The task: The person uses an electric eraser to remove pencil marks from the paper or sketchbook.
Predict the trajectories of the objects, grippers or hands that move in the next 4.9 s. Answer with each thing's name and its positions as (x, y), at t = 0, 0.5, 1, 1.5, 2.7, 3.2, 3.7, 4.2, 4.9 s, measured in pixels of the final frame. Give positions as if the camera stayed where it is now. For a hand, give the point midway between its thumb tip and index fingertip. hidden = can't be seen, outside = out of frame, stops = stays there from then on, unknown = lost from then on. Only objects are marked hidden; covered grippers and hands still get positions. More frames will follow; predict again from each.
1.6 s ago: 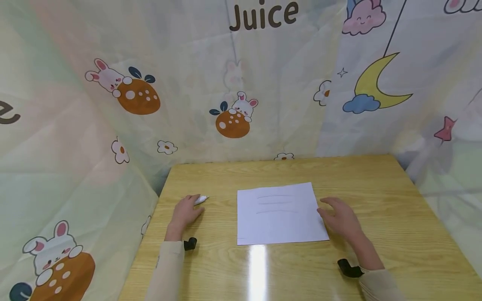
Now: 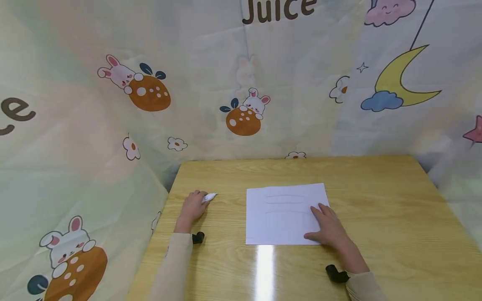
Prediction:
white electric eraser: (206, 198) (206, 198) (214, 196) (236, 199) (251, 199) (252, 201) (254, 200) stops
left hand: (208, 200) (211, 198) (221, 196) (241, 198) (256, 199) (259, 202) stops

